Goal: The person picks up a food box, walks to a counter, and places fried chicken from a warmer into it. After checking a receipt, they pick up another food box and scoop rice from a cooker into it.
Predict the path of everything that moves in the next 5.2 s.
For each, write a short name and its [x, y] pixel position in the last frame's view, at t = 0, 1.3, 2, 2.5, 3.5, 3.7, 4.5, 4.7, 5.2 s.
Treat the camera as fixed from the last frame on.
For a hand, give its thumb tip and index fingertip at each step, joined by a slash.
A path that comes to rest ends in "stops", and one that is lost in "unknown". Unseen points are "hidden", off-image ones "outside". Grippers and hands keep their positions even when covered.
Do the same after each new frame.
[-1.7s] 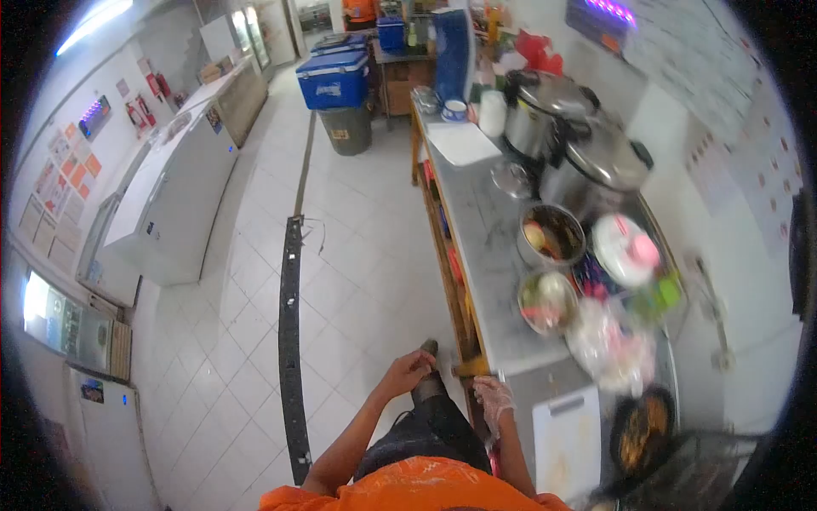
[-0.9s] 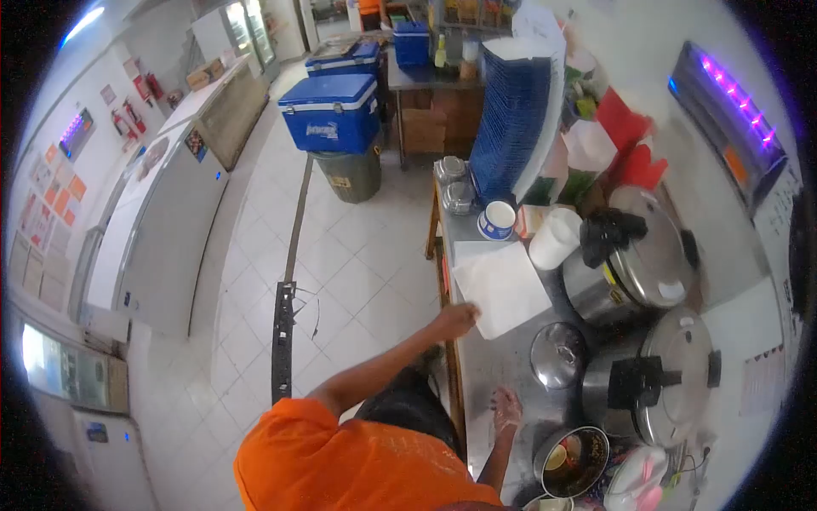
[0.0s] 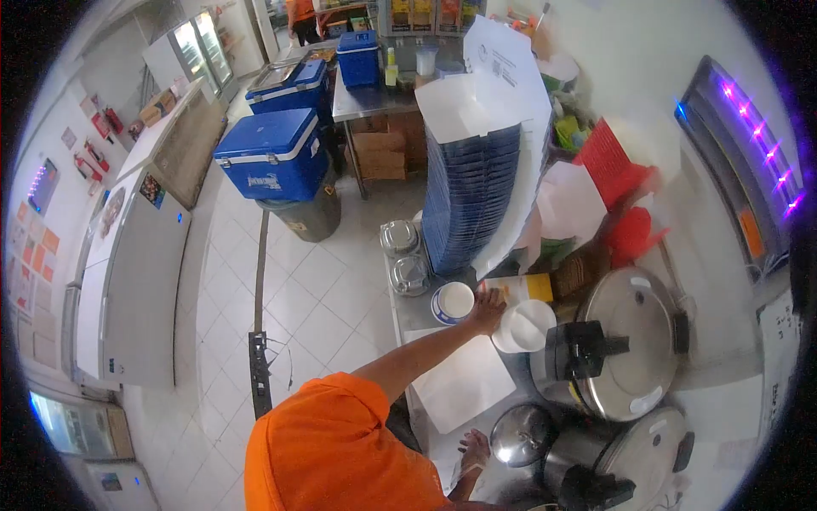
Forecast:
green and orange paper food box: hidden hidden [541, 313] [456, 480] outside outside hidden hidden hidden
left hand: [499, 320]/[505, 303] [513, 281]/[521, 257] [486, 378]/[494, 335] outside unknown
right hand: [473, 434]/[472, 430] [486, 421]/[486, 418] [449, 457]/[452, 450] outside outside unknown

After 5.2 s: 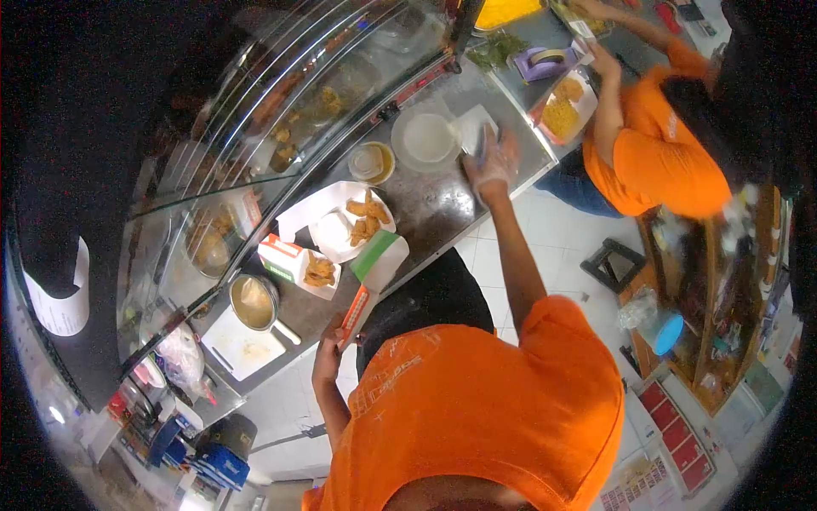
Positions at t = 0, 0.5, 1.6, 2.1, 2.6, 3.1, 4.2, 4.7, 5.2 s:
green and orange paper food box: [371, 281] [371, 278] [442, 210] stops
clear plastic bowl: [425, 138] [466, 125] [478, 137] stops
small white digital scale: [474, 128] [481, 153] stops
handful of fried chicken pieces: hidden hidden hidden hidden hidden hidden [235, 235] [252, 256] [446, 213]
sliding glass warmer door: [185, 262] [185, 262] [185, 262] [185, 262] [203, 277] [226, 248] [261, 185] stops
left hand: [339, 333]/[353, 317] [342, 337]/[357, 318] [459, 185]/[427, 164] [340, 304]/[340, 297] [205, 331]/[195, 337] [222, 358]/[201, 349] [254, 400]/[248, 393] [258, 389]/[251, 379] [278, 368]/[276, 358]
right hand: [469, 159]/[492, 126] [478, 158]/[487, 161] [516, 191]/[514, 184] [506, 183]/[508, 168] [512, 217]/[517, 201] [257, 352]/[248, 338] [199, 279]/[203, 261] [230, 302]/[220, 287] [418, 244]/[423, 229]

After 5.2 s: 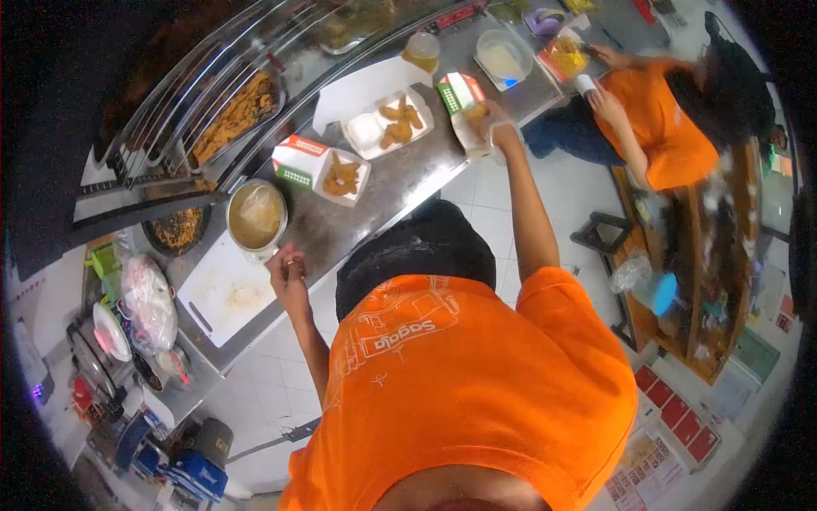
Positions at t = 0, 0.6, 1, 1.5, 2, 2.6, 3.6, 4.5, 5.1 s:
handful of fried chicken pieces: [477, 118] [507, 45] [507, 53] stops
left hand: [294, 259]/[292, 246] [405, 192]/[406, 178] [417, 186]/[416, 170] [434, 165]/[434, 153] [438, 178]/[438, 165] [400, 245]/[395, 227] [326, 252]/[325, 246] [483, 133]/[473, 146] [409, 253]/[409, 248]
right hand: [466, 120]/[469, 109] [516, 39]/[517, 36] [557, 45]/[551, 45] [572, 62]/[568, 62] [569, 57]/[566, 46] [317, 149]/[304, 144] [516, 47]/[520, 41] [551, 61]/[547, 63] [246, 122]/[247, 114]

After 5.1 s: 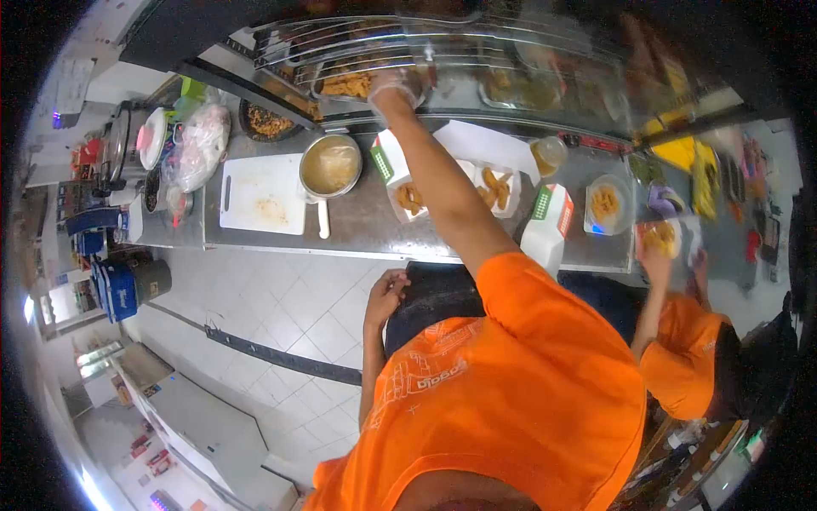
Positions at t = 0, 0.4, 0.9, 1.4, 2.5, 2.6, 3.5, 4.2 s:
green and orange paper food box: [546, 226] [546, 226] [546, 226] [553, 216] [573, 192] stops
clear plastic bowl: [609, 202] [609, 202] [609, 202] [609, 192] [623, 203] [627, 202] [611, 199] [611, 199]
handful of fried chicken pieces: [605, 202] [605, 202] [605, 202] [605, 202] [567, 214] [565, 212] [569, 218] [569, 218]
sliding glass warmer door: [511, 77] [511, 77] [511, 77] [511, 77] [511, 77] [511, 77] [514, 76] [372, 52]
left hand: [406, 277]/[409, 275] [376, 266]/[381, 264] [450, 233]/[449, 233] [535, 234]/[526, 232] [552, 229]/[549, 214] [550, 227]/[549, 213] [440, 72]/[428, 82] [290, 79]/[287, 90]
right hand: [376, 88]/[382, 83] [374, 87]/[380, 81] [616, 203]/[625, 203] [617, 214]/[617, 213] [616, 225]/[630, 215] [623, 224]/[638, 221] [609, 225]/[610, 220] [536, 240]/[542, 233]

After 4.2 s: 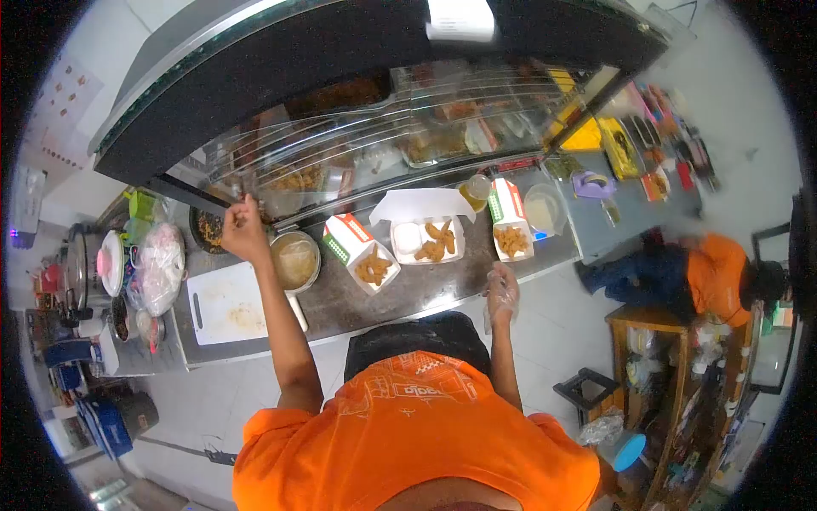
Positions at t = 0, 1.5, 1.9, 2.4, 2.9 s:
green and orange paper food box: [509, 220] [536, 287] [540, 300] [541, 294] [603, 258]
white paper receipt: [460, 19] [494, 33] [494, 122] [482, 145] [558, 135]
handful of fried chicken pieces: [512, 240] [538, 309] [535, 321] [537, 316] [600, 276]
sliding glass warmer door: [306, 153] [304, 177] stops
left hand: [248, 196]/[248, 207] [504, 45]/[496, 21] [496, 162]/[506, 91] [483, 205]/[494, 126] [562, 187]/[572, 111]
right hand: [496, 273]/[499, 265] [526, 326]/[520, 327] [535, 338]/[530, 335] [542, 332]/[539, 328] [587, 296]/[584, 295]

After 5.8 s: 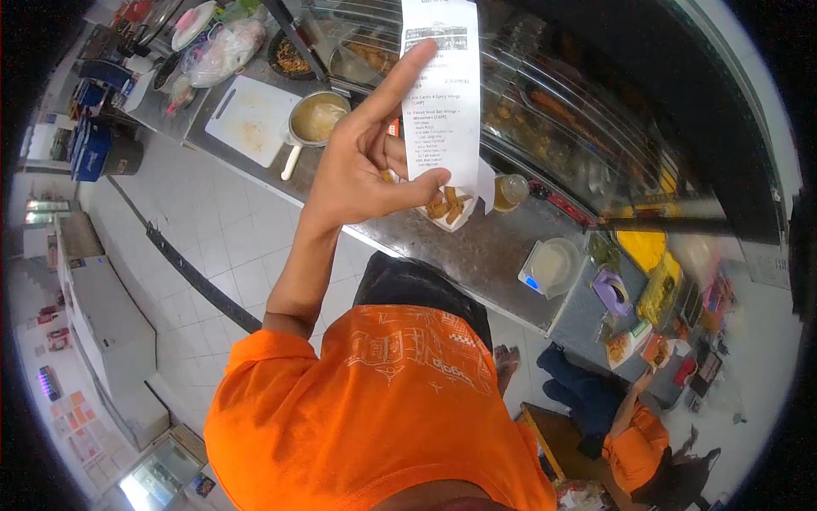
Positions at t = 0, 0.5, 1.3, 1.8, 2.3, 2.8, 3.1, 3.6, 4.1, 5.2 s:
white paper receipt: [442, 96] [441, 98] [436, 102] [439, 91] [477, 108] [473, 114] [460, 125] [447, 153] [446, 173] [454, 166]
left hand: [434, 169]/[428, 49] [432, 178]/[424, 52] [429, 182]/[416, 62] [447, 166]/[430, 58] [520, 177]/[529, 94] [517, 176]/[532, 100] [478, 166]/[487, 117] [448, 169]/[457, 172] [440, 180]/[443, 179] [485, 249]/[508, 199]
right hand: [513, 349]/[510, 344] [504, 343]/[502, 338] [513, 344]/[507, 337] [513, 343]/[510, 339] [511, 336]/[509, 334] [499, 339]/[496, 336] [505, 336]/[504, 333] [507, 334]/[501, 330] [505, 342]/[502, 339] [538, 196]/[553, 185]

